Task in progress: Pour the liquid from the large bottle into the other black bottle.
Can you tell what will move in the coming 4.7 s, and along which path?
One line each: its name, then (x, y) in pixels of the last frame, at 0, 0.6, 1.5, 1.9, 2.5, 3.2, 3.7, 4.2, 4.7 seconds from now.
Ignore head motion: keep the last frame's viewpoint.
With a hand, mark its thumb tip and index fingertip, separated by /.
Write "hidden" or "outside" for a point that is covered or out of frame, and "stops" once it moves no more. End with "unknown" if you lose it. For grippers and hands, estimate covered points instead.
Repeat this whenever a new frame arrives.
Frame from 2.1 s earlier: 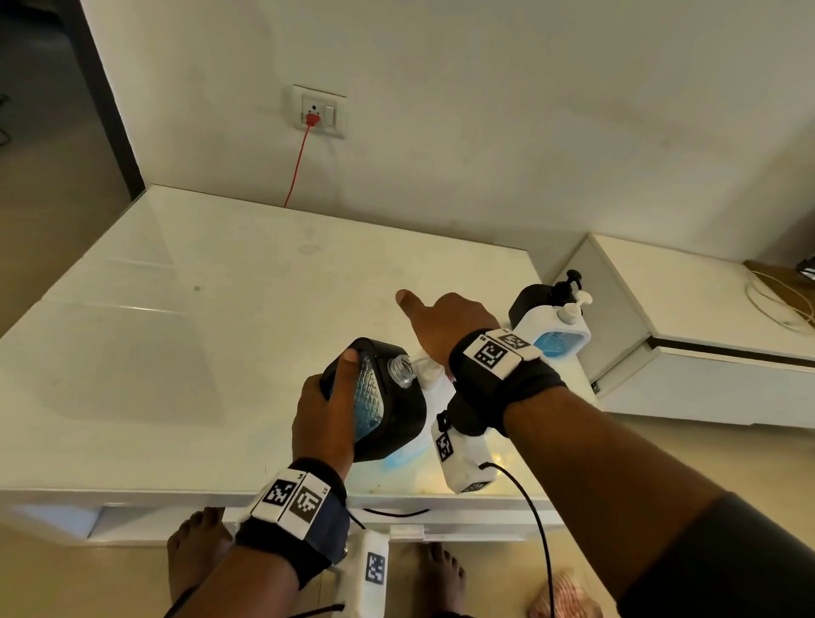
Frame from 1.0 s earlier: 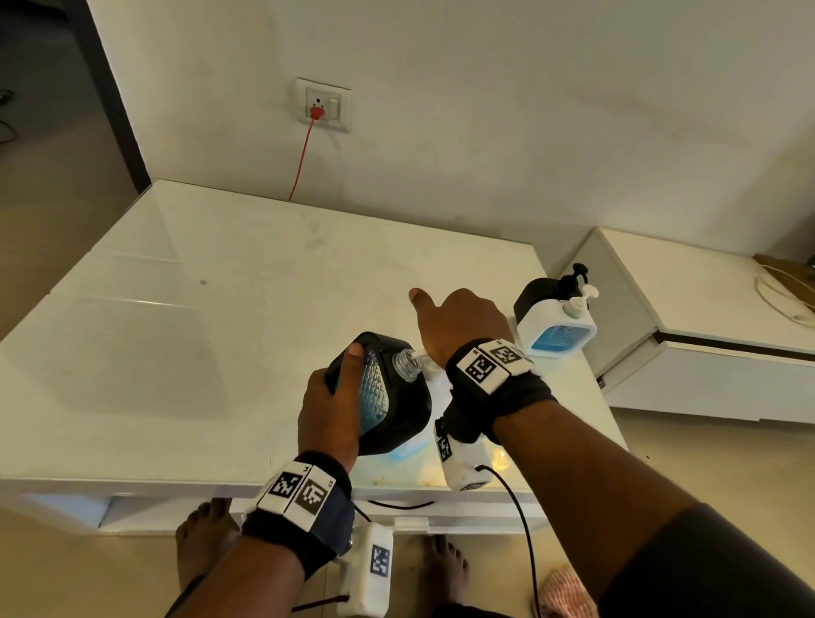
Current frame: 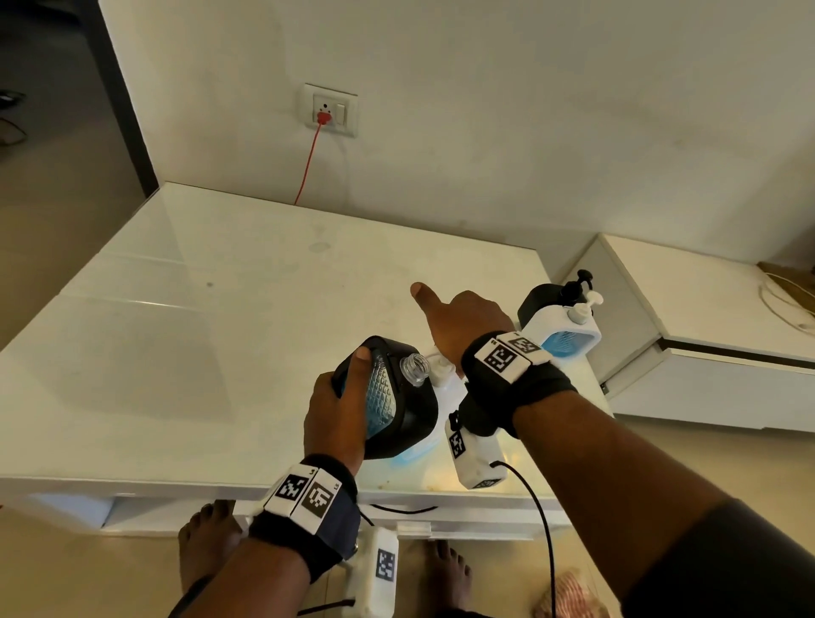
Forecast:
right hand: (416, 282)/(441, 337) (416, 280)/(442, 340) (418, 290)/(446, 332) (410, 285)/(441, 340) (406, 287)/(443, 343) (410, 283)/(444, 345) (410, 294)/(445, 336) (423, 300)/(447, 331) (415, 290)/(446, 334)

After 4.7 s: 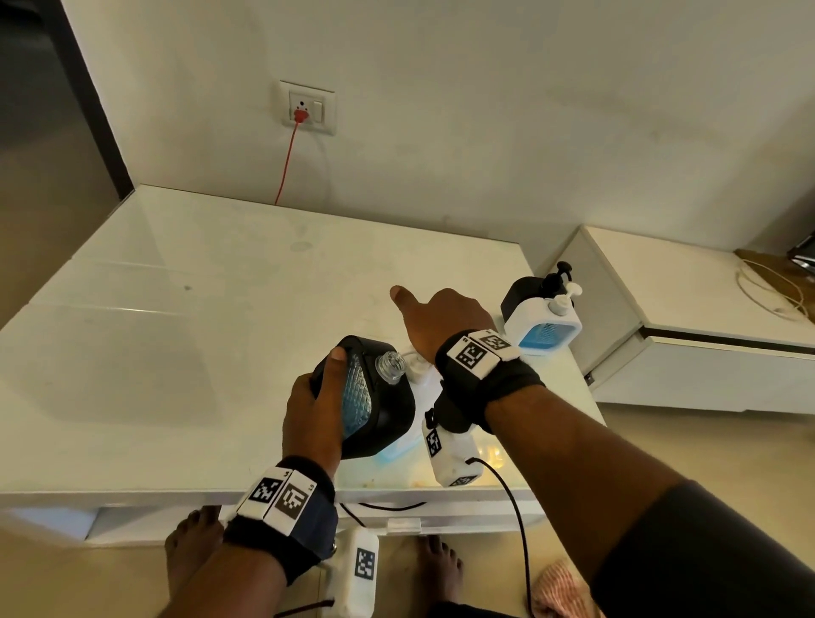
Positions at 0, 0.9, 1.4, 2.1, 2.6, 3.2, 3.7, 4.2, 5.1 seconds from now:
right hand: (393, 287)/(426, 329) (396, 287)/(426, 329) (400, 289)/(425, 329) (397, 292)/(426, 328) (392, 284)/(420, 326) (389, 287)/(423, 328) (390, 267)/(421, 333) (390, 278)/(421, 328) (391, 277)/(421, 329)

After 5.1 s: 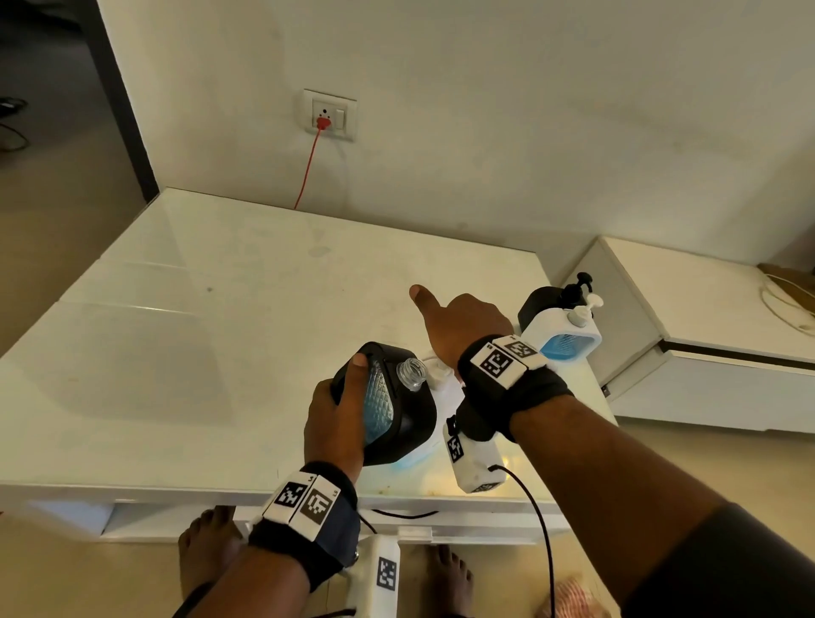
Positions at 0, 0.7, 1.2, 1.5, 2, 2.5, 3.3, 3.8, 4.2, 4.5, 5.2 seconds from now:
left hand: (355, 349)/(357, 375) (358, 352)/(359, 374) (359, 351)/(359, 371) (358, 356)/(359, 372) (356, 356)/(357, 372) (356, 355)/(355, 372) (353, 353)/(354, 373) (358, 354)/(362, 371) (356, 355)/(358, 373) (312, 365)/(359, 370) (330, 356)/(368, 371)
right hand: (414, 284)/(441, 337) (417, 293)/(446, 333) (414, 298)/(442, 335) (426, 298)/(448, 332) (427, 289)/(444, 331) (414, 285)/(440, 336) (412, 292)/(438, 344) (410, 284)/(437, 343) (419, 295)/(444, 340) (413, 281)/(440, 343) (415, 286)/(440, 345)

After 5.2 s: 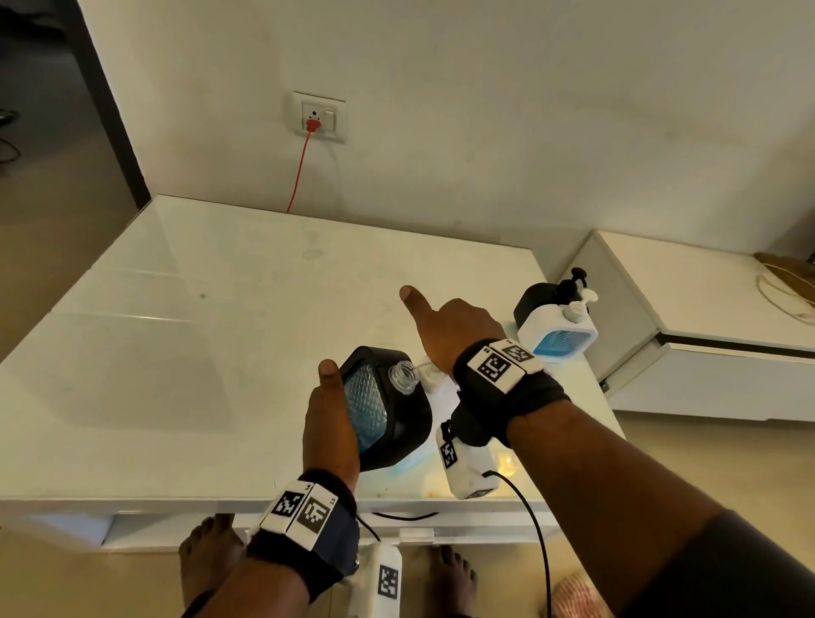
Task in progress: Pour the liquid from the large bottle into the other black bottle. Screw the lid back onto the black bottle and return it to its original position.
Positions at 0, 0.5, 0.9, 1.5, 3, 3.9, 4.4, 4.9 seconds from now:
black square dispenser bottle: (383, 408) (388, 408) (387, 409) (383, 402) (357, 397) (357, 391) (394, 409) (405, 413)
large translucent white pump bottle: (436, 419) (439, 417) (433, 424) (431, 411) (419, 415) (412, 334) stops
left hand: (322, 360)/(362, 373) (332, 361)/(355, 371) (330, 362)/(357, 374) (328, 360)/(366, 369) (310, 359)/(333, 365) (307, 367)/(323, 365) (327, 376)/(367, 387) (343, 380)/(354, 388)
right hand: (406, 287)/(433, 345) (406, 290)/(434, 340) (410, 300)/(436, 337) (413, 277)/(421, 335) (432, 434)/(418, 363) (428, 325)/(440, 316) (418, 427)/(425, 386) (463, 412)/(438, 373)

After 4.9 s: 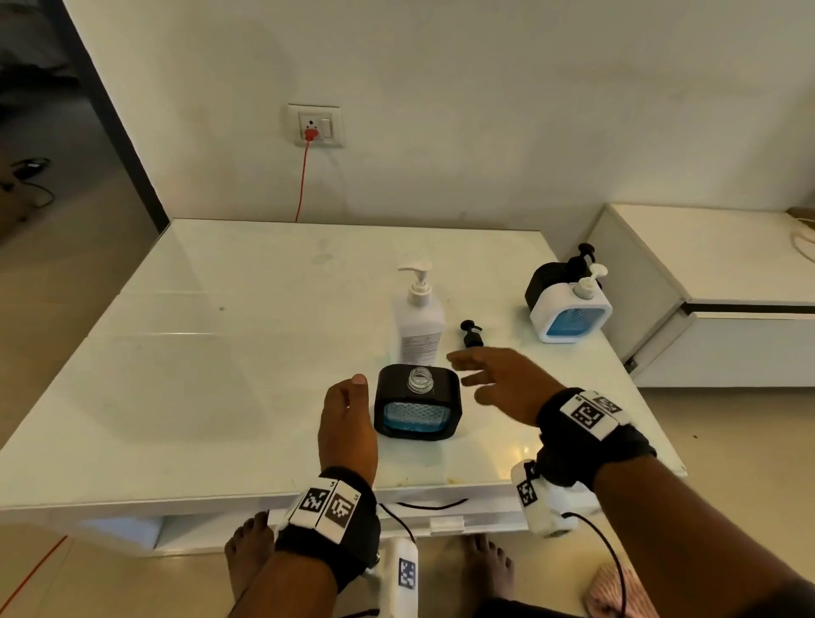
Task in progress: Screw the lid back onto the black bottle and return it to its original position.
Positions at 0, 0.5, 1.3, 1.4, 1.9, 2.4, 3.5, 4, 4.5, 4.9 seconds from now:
black pump lid: (472, 336) (467, 332) (467, 298) (451, 313) (462, 310) (428, 359) (424, 359) (423, 364) stops
left hand: (354, 374)/(366, 382) (360, 394)/(377, 367) (392, 382)/(392, 356) (391, 382)/(391, 356) (392, 378)/(400, 359) (399, 380)/(407, 363) (418, 403)/(408, 368) (417, 403)/(407, 365) (425, 409)/(407, 368) (428, 410)/(409, 369)
right hand: (476, 397)/(448, 361) (462, 340)/(475, 329) (457, 316)/(473, 292) (441, 329)/(458, 302) (452, 329)/(472, 300) (424, 384)/(428, 347) (422, 382)/(424, 346) (417, 386)/(426, 362) (422, 388)/(421, 345) (421, 394)/(414, 353)

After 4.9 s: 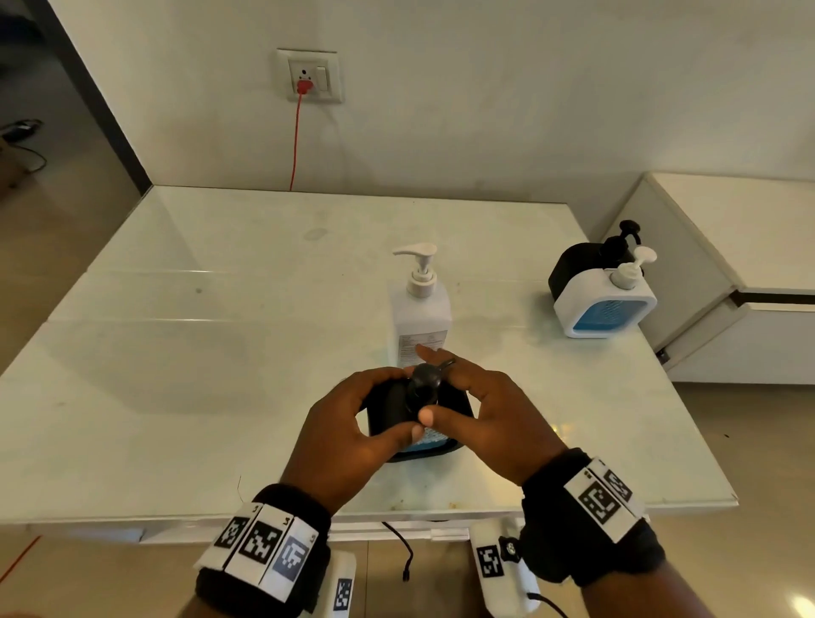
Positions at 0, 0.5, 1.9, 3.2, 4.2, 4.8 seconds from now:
black square dispenser bottle: (420, 420) (420, 425) (416, 426) (584, 388) (638, 335) (636, 338)
black pump lid: (425, 385) (426, 388) (427, 386) (613, 352) (666, 298) (668, 299)
left hand: (427, 430)/(405, 378) (425, 436)/(408, 377) (423, 435)/(411, 385) (496, 443)/(494, 417) (607, 366)/(561, 327) (381, 376)/(375, 327)
right hand: (418, 410)/(411, 360) (414, 409)/(406, 354) (414, 412)/(412, 375) (600, 390)/(605, 345) (671, 346)/(690, 324) (400, 337)/(463, 271)

